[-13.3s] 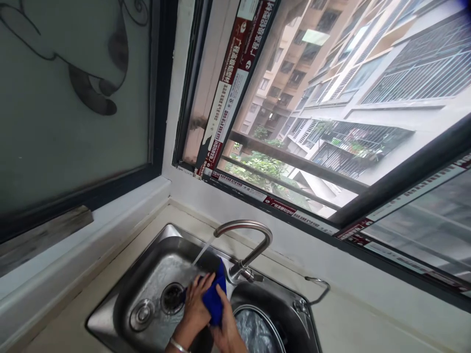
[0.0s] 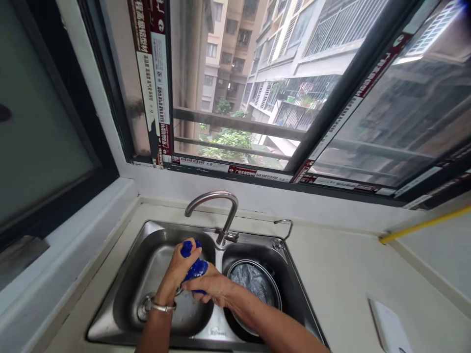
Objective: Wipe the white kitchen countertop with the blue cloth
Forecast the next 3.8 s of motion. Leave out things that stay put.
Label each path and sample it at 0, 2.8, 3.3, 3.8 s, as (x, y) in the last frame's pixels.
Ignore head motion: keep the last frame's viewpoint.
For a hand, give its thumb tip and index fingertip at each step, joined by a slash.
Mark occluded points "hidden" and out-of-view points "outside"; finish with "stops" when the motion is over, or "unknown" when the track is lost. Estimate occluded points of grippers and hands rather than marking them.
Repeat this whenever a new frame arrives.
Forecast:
blue cloth: (194, 265) hidden outside outside

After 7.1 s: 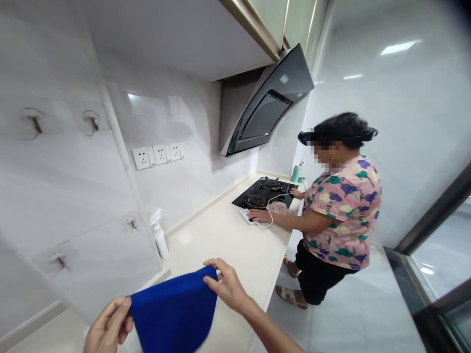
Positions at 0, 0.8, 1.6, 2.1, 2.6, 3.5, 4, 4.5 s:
blue cloth: (174, 314) (190, 337) outside (161, 331) (220, 308) outside outside outside
left hand: (128, 299)/(127, 317) outside outside unknown
right hand: (205, 278)/(204, 265) (178, 338)/(175, 311) outside (165, 336)/(160, 312) (208, 313)/(207, 294) outside unknown

